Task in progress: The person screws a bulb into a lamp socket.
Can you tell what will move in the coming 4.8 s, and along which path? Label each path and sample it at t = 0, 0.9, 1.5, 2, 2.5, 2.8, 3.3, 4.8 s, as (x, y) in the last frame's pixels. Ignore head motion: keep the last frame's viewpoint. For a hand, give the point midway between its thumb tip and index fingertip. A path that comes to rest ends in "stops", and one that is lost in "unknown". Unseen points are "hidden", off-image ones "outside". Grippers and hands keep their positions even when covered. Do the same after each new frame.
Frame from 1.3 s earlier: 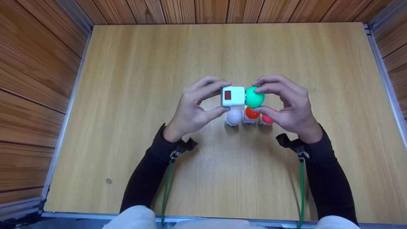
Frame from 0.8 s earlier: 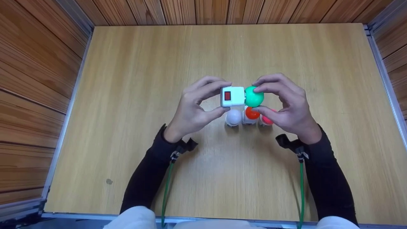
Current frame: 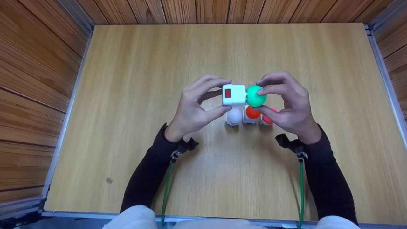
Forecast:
green light bulb: (256, 96) (257, 97) (256, 97) (256, 95) (256, 95) (255, 95) (256, 95) (219, 107)
white lamp socket with red switch: (234, 95) (234, 95) (234, 96) (233, 95) (233, 95) (233, 96) (233, 95) (215, 118)
left hand: (233, 95) (234, 96) (234, 96) (233, 96) (233, 95) (233, 96) (233, 97) (216, 112)
right hand: (260, 98) (259, 99) (259, 100) (258, 98) (259, 98) (259, 98) (259, 96) (280, 93)

